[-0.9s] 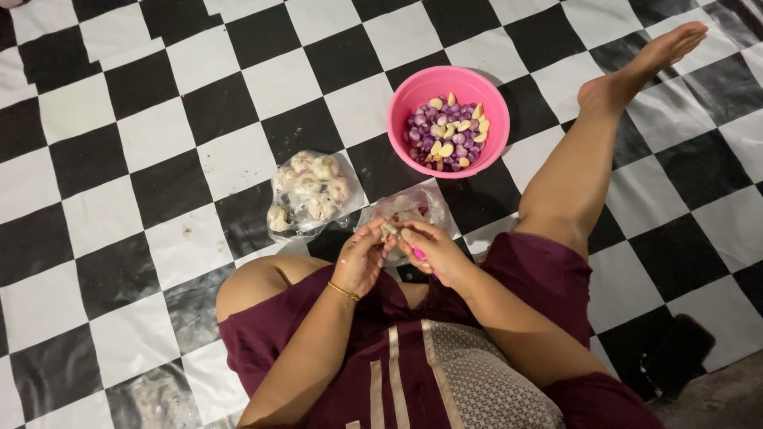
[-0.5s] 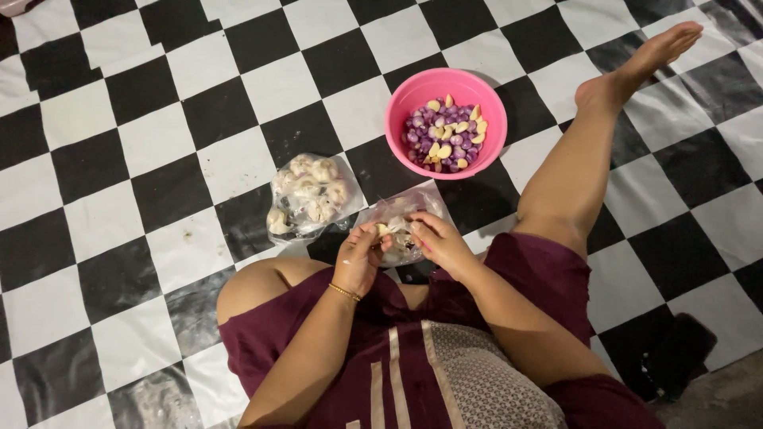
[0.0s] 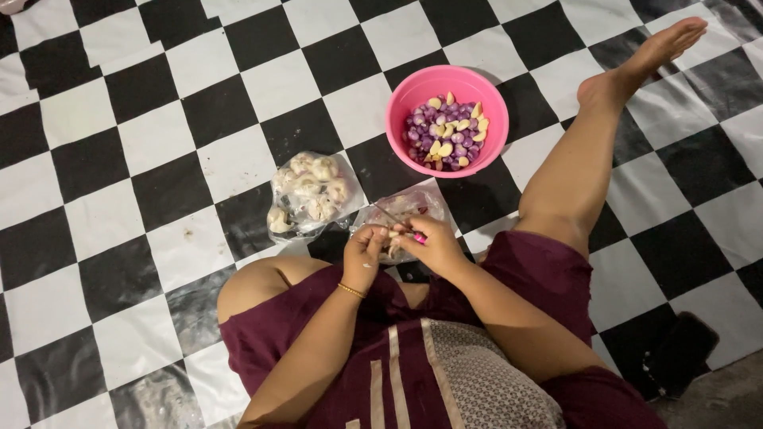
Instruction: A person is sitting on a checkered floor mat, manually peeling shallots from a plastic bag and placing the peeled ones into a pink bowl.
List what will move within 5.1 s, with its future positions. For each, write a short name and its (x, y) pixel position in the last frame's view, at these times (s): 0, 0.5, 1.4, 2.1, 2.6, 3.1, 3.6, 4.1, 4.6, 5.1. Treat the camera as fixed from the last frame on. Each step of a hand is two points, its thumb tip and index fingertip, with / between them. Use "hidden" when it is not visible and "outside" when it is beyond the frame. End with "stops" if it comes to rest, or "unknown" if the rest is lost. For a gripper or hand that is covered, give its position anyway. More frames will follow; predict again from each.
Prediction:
small knife with pink handle: (403, 226) (473, 193) (394, 245) (391, 240) (424, 231) (409, 234) (393, 236) hidden hidden hidden
garlic clove: (392, 234) (420, 208) (473, 159) stops
left hand: (386, 229)/(391, 241) (385, 234)/(382, 227) (381, 232)/(383, 223) (385, 236)/(386, 237) (399, 241)/(396, 226) (383, 231)/(383, 223) (381, 236)/(377, 239) (388, 234)/(391, 222) (395, 237)/(388, 227) (384, 229)/(384, 222)
right hand: (394, 241)/(398, 229) (464, 178)/(452, 182) (402, 253)/(393, 231) (396, 247)/(391, 234) (422, 215)/(417, 211) (410, 231)/(408, 222) (397, 245)/(393, 228) (409, 225)/(406, 214) (404, 238)/(396, 225) (416, 223)/(410, 216)

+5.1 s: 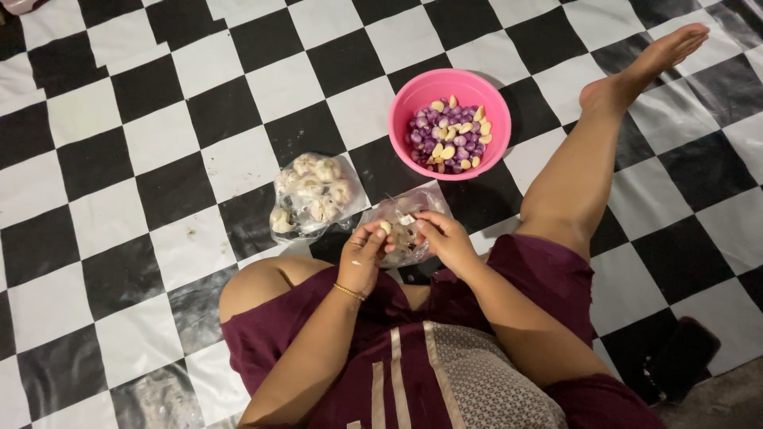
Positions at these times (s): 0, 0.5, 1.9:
garlic clove: (385, 228) (397, 238) (446, 111)
left hand: (385, 230)/(385, 223) (398, 243)/(396, 233) (380, 229)/(380, 217)
right hand: (417, 224)/(411, 217) (407, 241)/(417, 237) (404, 241)/(396, 227)

